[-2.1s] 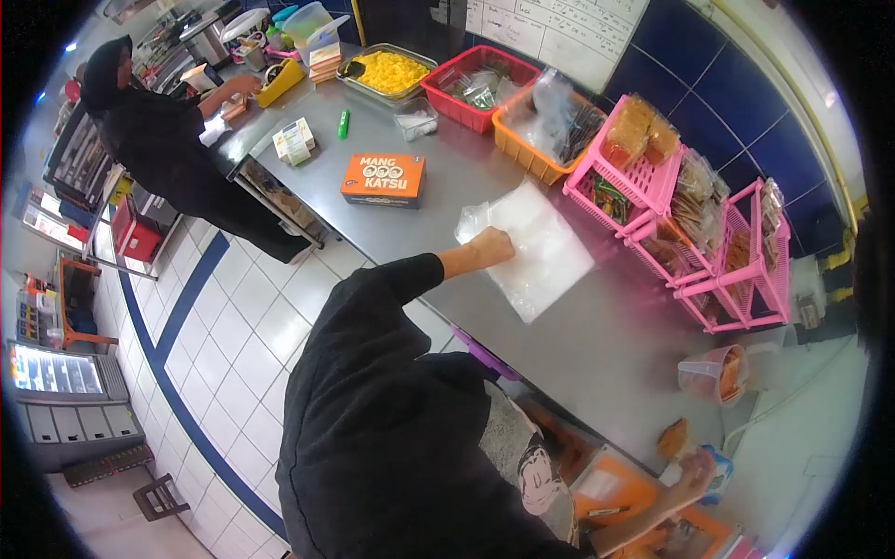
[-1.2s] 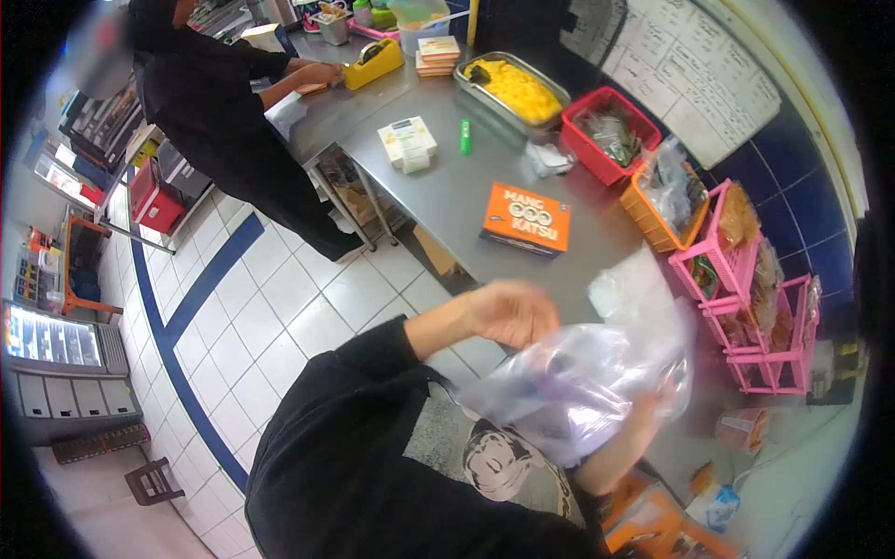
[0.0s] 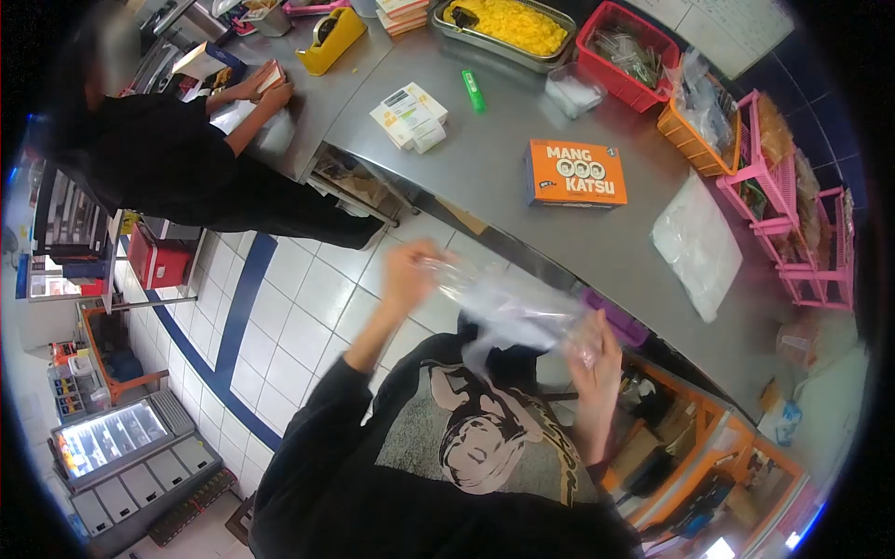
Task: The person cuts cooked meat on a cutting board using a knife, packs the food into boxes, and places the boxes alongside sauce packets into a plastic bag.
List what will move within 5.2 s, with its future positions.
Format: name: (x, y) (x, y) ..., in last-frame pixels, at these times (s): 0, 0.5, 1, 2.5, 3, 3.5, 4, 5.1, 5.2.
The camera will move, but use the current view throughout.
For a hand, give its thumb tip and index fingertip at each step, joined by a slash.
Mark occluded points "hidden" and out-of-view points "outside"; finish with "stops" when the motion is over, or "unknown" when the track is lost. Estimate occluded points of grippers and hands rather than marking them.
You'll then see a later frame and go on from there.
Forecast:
clear plastic carrier bag: (510, 307) (399, 359) (454, 299) (504, 207) (452, 85) (493, 21) outside stops
orange Mang Katsu box: (576, 173) (576, 173) (576, 173) (567, 155) (475, 82) (549, 164) (543, 156) stops
small white box with receipt: (410, 115) (410, 115) (410, 115) (410, 115) (410, 115) (410, 115) (407, 114) (446, 63) (425, 40)
left hand: (442, 268)/(434, 277) (397, 339)/(388, 266) (368, 340)/(366, 332) (446, 258)/(459, 223) (456, 141)/(452, 89) (488, 156)/(501, 100) (432, 153)/(380, 137) (407, 83)/(382, 62) (392, 108)/(376, 90)
right hand: (582, 320)/(579, 329) (529, 334)/(532, 307) (480, 344)/(477, 336) (582, 185)/(555, 121) (461, 134)/(503, 45) (548, 190)/(520, 137) (431, 111)/(383, 82) (445, 52)/(424, 44) (432, 61)/(411, 23)

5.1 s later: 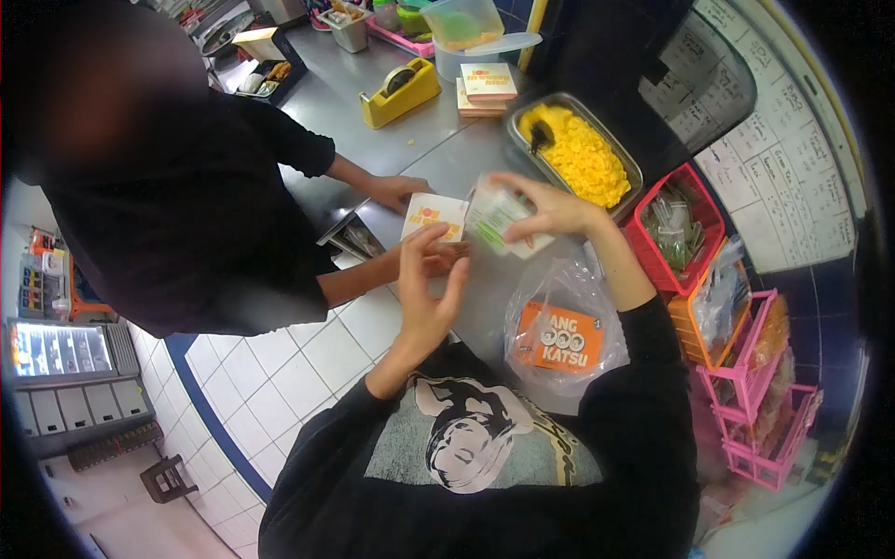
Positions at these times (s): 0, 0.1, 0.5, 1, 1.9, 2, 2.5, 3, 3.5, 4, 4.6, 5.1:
clear plastic carrier bag: (562, 324) (562, 324) (562, 324) (575, 301) (590, 273) (567, 260) (571, 273) (574, 284) (595, 316) (583, 318) (568, 325) (565, 329)
small white box with receipt: (506, 219) (496, 171) (457, 160) (464, 161) stops
small white box with orange lettering: (488, 81) (488, 81) (488, 81) (474, 81) (596, 323) (600, 329) stops
small white box with orange lettering: (475, 105) (475, 105) (475, 105) (475, 105) (475, 105) (475, 105) (474, 99) (542, 296) (541, 317) (544, 325) stops
small white box with orange lettering: (435, 222) (435, 222) (435, 222) (435, 222) (435, 222) (435, 222) (435, 222) (435, 222) (435, 222) (435, 222) (436, 223) (565, 344)
left hand: (463, 264)/(447, 232) (438, 274)/(428, 248) (462, 313)/(467, 295) (529, 299)/(542, 271) (528, 318)/(541, 273) (541, 317)/(539, 275) (494, 321)/(501, 304) (505, 289)/(503, 290) (524, 285)/(522, 289) (527, 294)/(525, 296) (504, 308)/(512, 302) (519, 295)/(523, 294)
right hand: (512, 230)/(494, 192) (494, 212)/(490, 150) (458, 188)/(457, 133) (461, 91)/(495, 68) (575, 332)/(615, 306) (572, 265)/(598, 237) (454, 104)/(493, 82) (526, 333)/(577, 271) (525, 351)/(583, 306) (527, 345)/(573, 317) (439, 257)/(422, 204) (572, 385)/(594, 276)

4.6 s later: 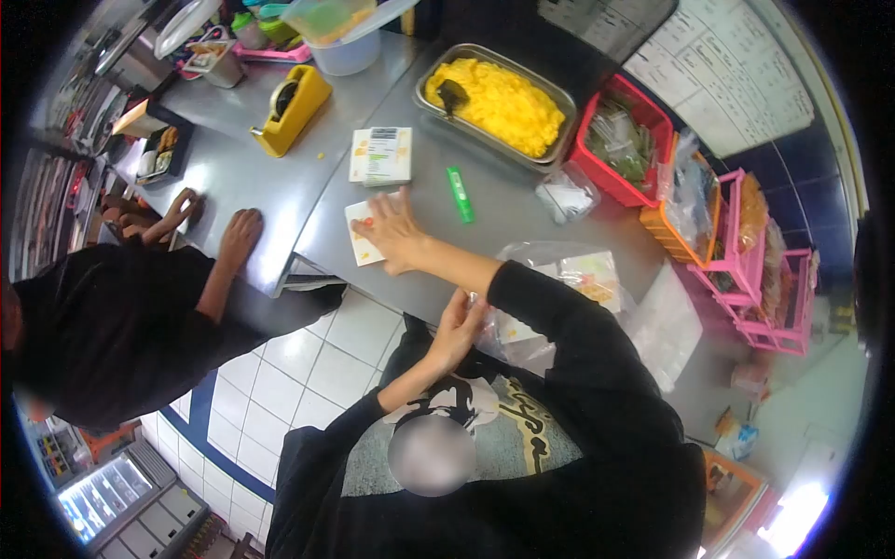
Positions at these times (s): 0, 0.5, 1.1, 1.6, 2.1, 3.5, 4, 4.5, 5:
clear plastic carrier bag: (552, 293) (535, 297) (560, 292) (530, 294) (561, 289) (626, 303) stops
small white box with receipt: (380, 155) (380, 155) (380, 155) (394, 145) (546, 300) (586, 295) stops
small white box with orange lettering: (378, 229) (566, 314) (646, 307) stops
left hand: (480, 297)/(486, 286) (491, 286)/(495, 281) (529, 305)/(521, 283) (499, 301)/(502, 301) (522, 300)/(524, 299) (632, 270)/(621, 258) (698, 185)/(697, 155) (712, 151)/(707, 142) (693, 216)/(691, 204)
right hand: (394, 266)/(355, 219) (580, 370)/(567, 254) (561, 287)/(543, 222) (414, 189)/(380, 114) (560, 334)/(547, 274) (741, 337)/(737, 316) (689, 215)/(702, 206) (679, 217)/(678, 211) (700, 217)/(700, 216)

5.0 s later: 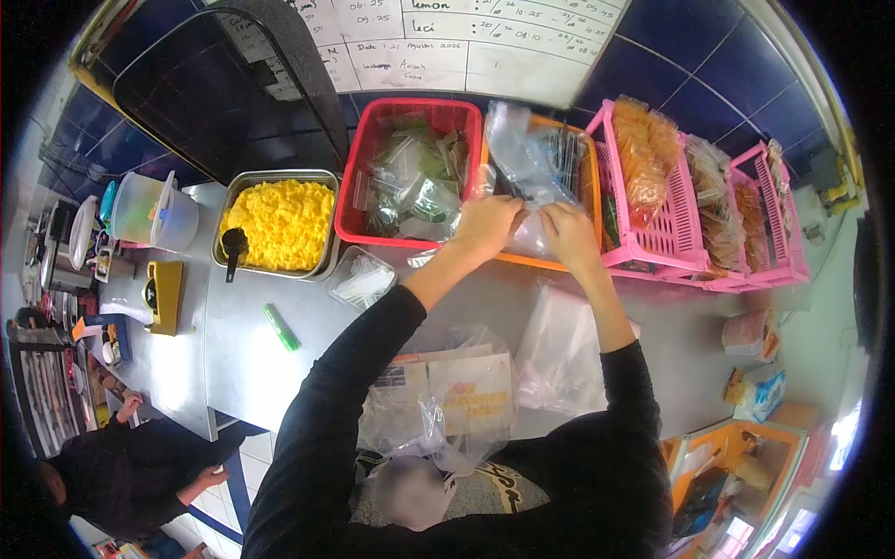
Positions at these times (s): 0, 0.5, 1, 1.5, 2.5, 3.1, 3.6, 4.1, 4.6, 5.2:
clear plastic carrier bag: (441, 398) (441, 398) (441, 398) (441, 398) (441, 398) (441, 398) (382, 401) (368, 406) (390, 410) (388, 412)
clear plastic-wrapped packets: (533, 232) (546, 223) (570, 208) (526, 228) (556, 274) (482, 422) (305, 402) (326, 410) hidden hidden
left hand: (525, 225)/(517, 210) (515, 220)/(514, 208) (510, 226)/(506, 205) (511, 223)/(505, 211) (558, 287)/(547, 209) (374, 436)/(349, 406) (252, 434)/(243, 414) (250, 443)/(228, 426) (281, 476)/(261, 465) (291, 482)/(254, 465)
right hand: (542, 218)/(544, 215) (580, 207)/(582, 201) (609, 200)/(607, 199) (544, 211)/(546, 205) (558, 255)/(568, 228) (560, 394)/(508, 392) (321, 421)/(302, 400) (309, 407)/(298, 383) (297, 406)/(284, 391) (299, 426)/(280, 414)

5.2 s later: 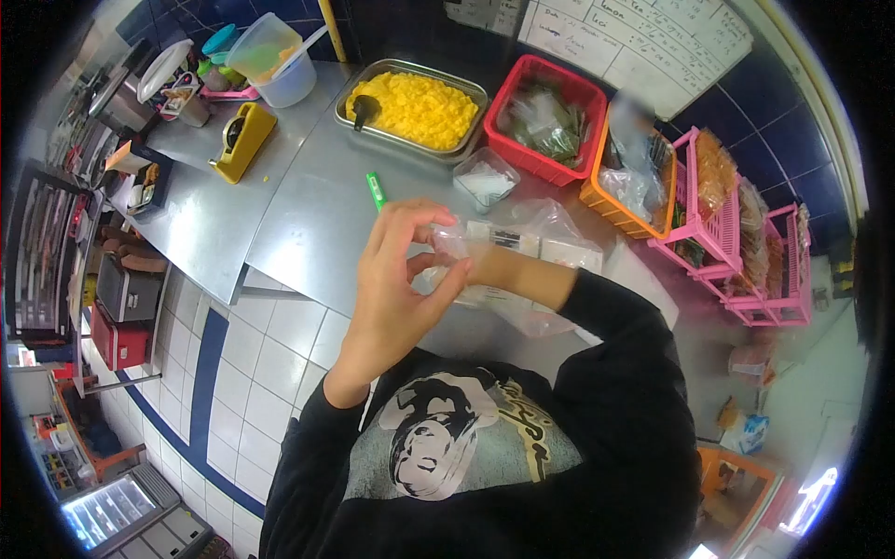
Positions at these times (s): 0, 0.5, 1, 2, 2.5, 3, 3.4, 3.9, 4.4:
clear plastic carrier bag: (524, 266) (522, 273) (508, 311) (502, 292) (459, 307) (450, 305) (449, 304) (454, 298) (448, 296)
small white box with receipt: (498, 256) (498, 256) (485, 277) (477, 254) (493, 298) (486, 295) (486, 293) (487, 286) (481, 274)
small white box with orange lettering: (571, 263) (571, 263) (530, 346) (531, 330) (399, 315) (398, 309) (403, 321) (412, 318) (415, 324)
thin white cable tie: hidden hidden hidden hidden hidden hidden (510, 163) (539, 190) (475, 276)
left hand: (465, 266)/(453, 216) (431, 238)/(421, 185) (506, 309)/(489, 247) (534, 282)/(531, 260) (473, 296)/(479, 261) (447, 298)/(461, 282) (432, 295)/(453, 290) (430, 287)/(450, 281) (439, 290)/(452, 274)
right hand: (413, 264)/(398, 246) (611, 316)/(619, 295) (559, 304)/(551, 260) (535, 346)/(570, 311) (479, 177)/(479, 171) (486, 177)/(485, 176) (506, 161)/(507, 163) (533, 185)/(533, 188) (469, 289)/(474, 284)

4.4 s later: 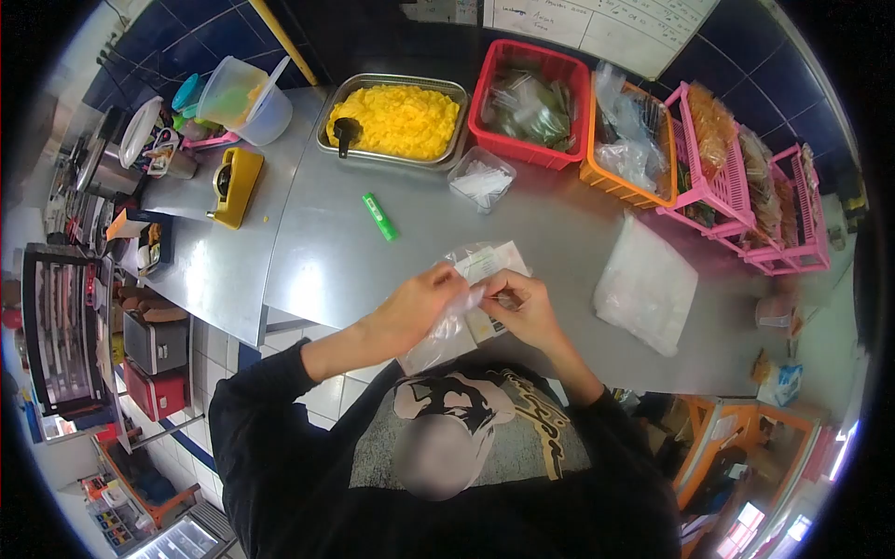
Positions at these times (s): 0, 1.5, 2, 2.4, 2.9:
clear plastic carrier bag: (464, 305) (462, 308) (474, 310) (470, 316) (672, 398)
small white box with receipt: (494, 277) (503, 289) (510, 284) (502, 296) (682, 378)
small white box with orange lettering: (436, 340) (419, 337) (434, 344) (435, 337) (619, 398)
thin white cable tie: (484, 291) (448, 312) (485, 306) hidden hidden
left hand: (450, 313)/(459, 296) (453, 298)/(458, 292) (440, 318)/(475, 307) (444, 308)/(464, 305) (670, 415)/(681, 363)
right hand: (480, 304)/(483, 299) (455, 330)/(455, 321) (497, 305)/(500, 307) (557, 323)/(556, 325) (662, 445)/(661, 439)

